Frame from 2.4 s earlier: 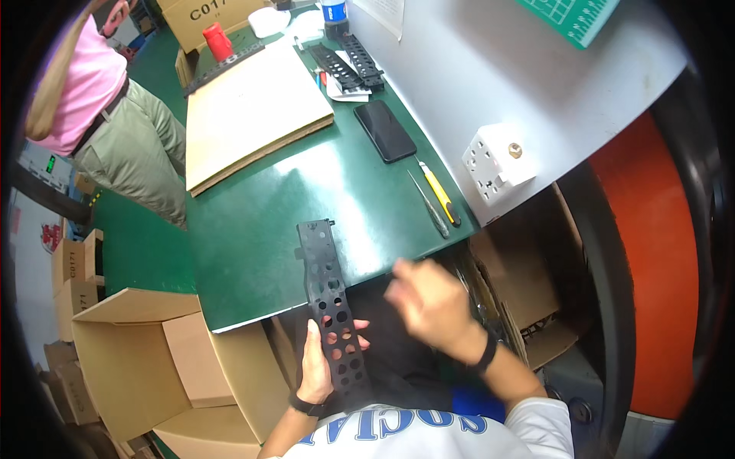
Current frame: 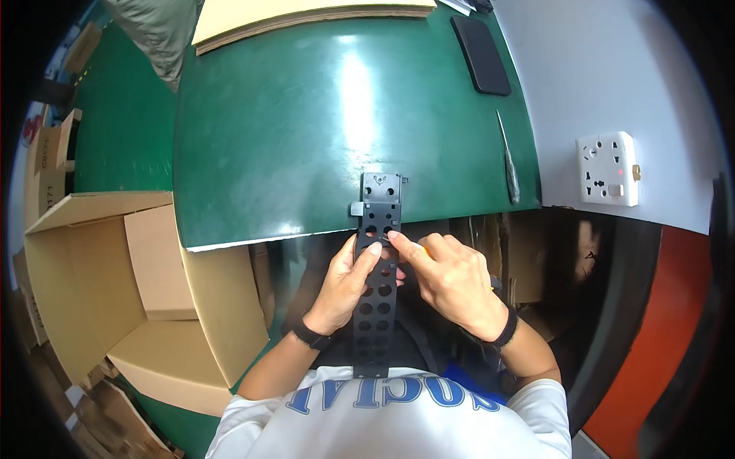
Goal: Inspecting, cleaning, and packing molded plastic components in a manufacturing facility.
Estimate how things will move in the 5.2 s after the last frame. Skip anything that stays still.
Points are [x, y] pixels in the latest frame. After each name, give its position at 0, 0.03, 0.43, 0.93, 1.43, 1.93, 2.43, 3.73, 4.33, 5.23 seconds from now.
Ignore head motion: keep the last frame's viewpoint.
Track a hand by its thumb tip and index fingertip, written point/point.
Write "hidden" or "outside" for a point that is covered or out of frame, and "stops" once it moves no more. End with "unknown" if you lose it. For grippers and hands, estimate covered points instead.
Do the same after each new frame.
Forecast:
long black perforated plastic part: [377, 275] [377, 275] [377, 276] [378, 277] [379, 276] [378, 276] [378, 274] [366, 167] stops
yellow utility knife: [434, 252] [436, 253] [448, 256] [445, 254] [450, 254] [456, 244] [453, 253] [420, 252] [429, 241] [439, 222]
left hand: [379, 245]/[391, 239] [378, 245]/[390, 239] [376, 243]/[386, 237] [378, 244]/[390, 237] [378, 244]/[389, 236] [379, 243]/[386, 235] [380, 243]/[386, 236] [370, 252]/[376, 231] stops
right hand: [416, 266]/[395, 234] [415, 266]/[394, 234] [407, 269]/[397, 232] [410, 269]/[399, 232] [423, 262]/[395, 230] [420, 256]/[403, 222] [418, 261]/[399, 225] [411, 259]/[378, 232] [413, 247]/[376, 219] [408, 241]/[391, 213]

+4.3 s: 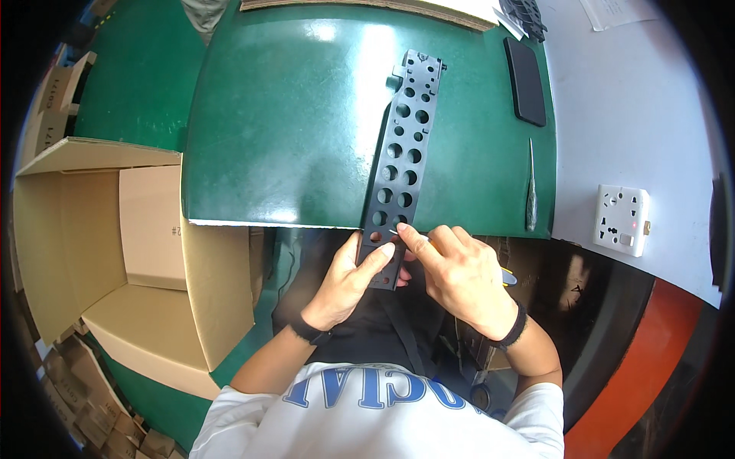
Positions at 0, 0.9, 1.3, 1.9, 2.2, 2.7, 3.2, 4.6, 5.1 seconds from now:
long black perforated plastic part: [403, 166] [402, 165] [400, 166] [394, 161] [390, 161] [375, 160] [342, 165] [377, 154] [370, 158]
yellow utility knife: [455, 256] [467, 239] [469, 231] [515, 214] [534, 207] [559, 197] stops
thin metal scraper with gray handle: [532, 187] [532, 187] [532, 187] [532, 187] [532, 187] [524, 172] hidden [395, 245] [412, 189]
left hand: [388, 246]/[397, 234] [388, 245]/[399, 235] [387, 245]/[395, 236] [378, 227]/[385, 224] [376, 230]/[382, 221] [359, 229]/[369, 225] [324, 213]/[369, 237] [345, 189]/[369, 226] [342, 196]/[377, 234]
right hand: [430, 256]/[402, 224] [428, 251]/[416, 220] [430, 242]/[407, 218] [548, 195]/[550, 165] [545, 178]/[550, 145] [515, 177]/[524, 169] [441, 256]/[427, 232] [416, 250]/[390, 240] [430, 203]/[404, 184]

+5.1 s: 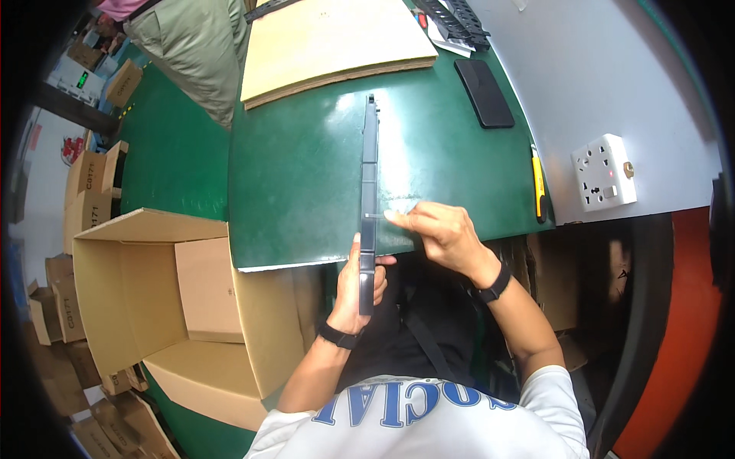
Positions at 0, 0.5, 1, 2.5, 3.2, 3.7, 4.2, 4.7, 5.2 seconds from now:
long black perforated plastic part: [369, 203] [371, 222] [365, 229] [382, 258] [348, 239] [356, 241] [361, 238] stops
thin metal scraper with gray handle: [396, 217] [385, 291] [400, 194] hidden [426, 205] [431, 244] [426, 241] [385, 265] [380, 270]
left hand: [353, 237]/[389, 263] [351, 259]/[376, 290] [347, 266]/[370, 299] [355, 286]/[372, 312] [314, 283]/[368, 291] [328, 284]/[376, 280] [331, 284]/[374, 278] stops
right hand: [423, 227]/[390, 215] [415, 289]/[375, 288] [422, 204]/[392, 191] [448, 184]/[416, 169] [433, 218]/[421, 198] [437, 255]/[428, 236] [433, 251]/[423, 229] [405, 261]/[373, 245] [400, 261]/[375, 252]

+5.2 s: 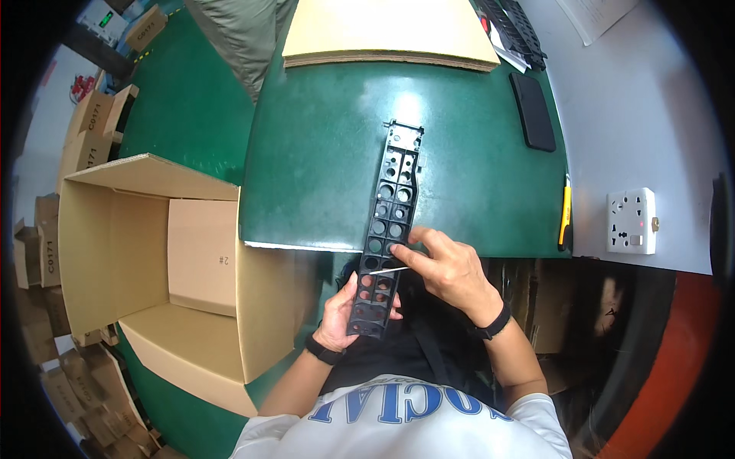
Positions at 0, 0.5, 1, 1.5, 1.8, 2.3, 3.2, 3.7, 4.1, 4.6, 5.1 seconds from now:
long black perforated plastic part: [387, 229] [385, 232] [392, 119] [415, 252] [409, 230] [411, 224] [405, 267] [403, 262] [406, 261] [130, 288] [251, 262]
thin metal scraper with gray handle: [404, 269] [399, 271] [424, 249] [452, 223] [428, 304] [423, 276] [464, 178] [400, 327] [469, 159] [491, 158] [504, 158]
left hand: [346, 271]/[389, 274] [346, 269]/[389, 266] [341, 257]/[367, 234] [392, 260]/[421, 289] [390, 231]/[413, 266] [394, 223]/[401, 265] [388, 273]/[390, 315] [383, 263]/[381, 304] [377, 270]/[406, 285] [164, 351]/[160, 304] [254, 280]/[246, 267]
right hand: [423, 262]/[402, 248] [415, 264]/[405, 253] [458, 233]/[475, 219] [439, 237]/[433, 245] [449, 307]/[430, 299] [442, 284]/[422, 273] [482, 200]/[464, 170] [420, 330]/[398, 322] [478, 178]/[469, 155] [496, 169]/[488, 148] [506, 168]/[498, 149]

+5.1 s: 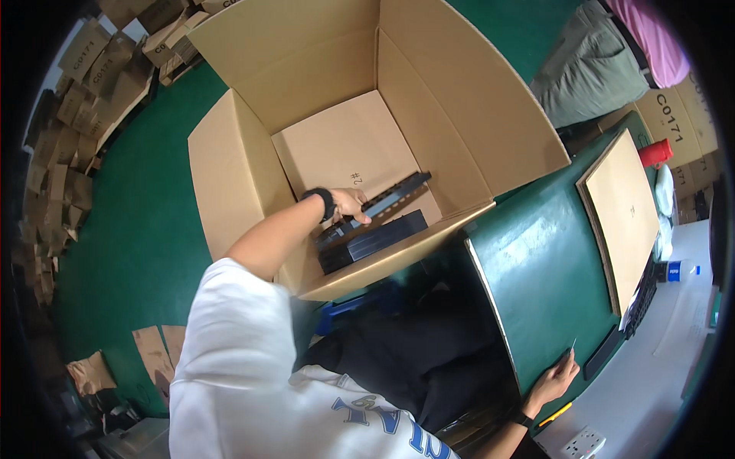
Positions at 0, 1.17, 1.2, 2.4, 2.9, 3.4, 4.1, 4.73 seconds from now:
long black perforated plastic part: [377, 209] [387, 225] [388, 225] [387, 224] [382, 225] [394, 219] hidden hidden
thin metal scraper with gray handle: [570, 356] [572, 360] [571, 360] [572, 359] [569, 360] [566, 361] [553, 358] [551, 355]
left hand: [368, 224]/[364, 204] [385, 223]/[381, 223] [384, 224]/[381, 222] [388, 224]/[377, 224] [375, 238]/[376, 226] [371, 240]/[371, 223] outside/[550, 440] unknown

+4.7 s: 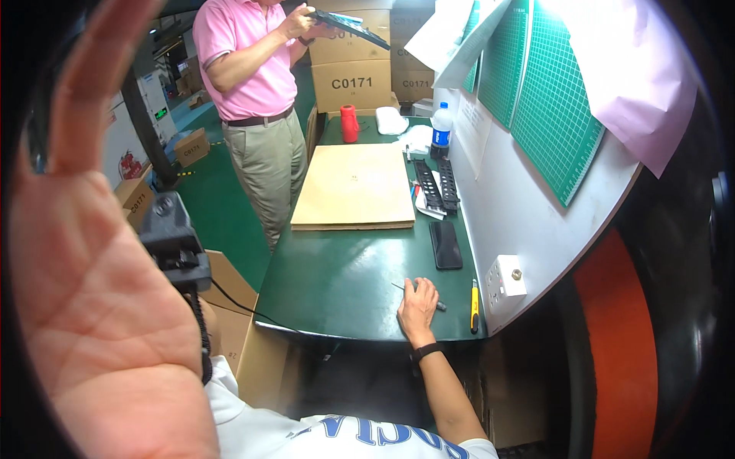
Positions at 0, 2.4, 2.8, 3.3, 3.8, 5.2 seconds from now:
thin metal scraper with gray handle: [419, 296] [428, 296] [423, 292] [432, 293] [437, 292] [431, 294]
right hand: [408, 296]/[409, 280] [434, 267]/[454, 245] [425, 303]/[435, 286] [434, 305]/[438, 293] [439, 303]/[444, 292] [432, 301]/[438, 292]

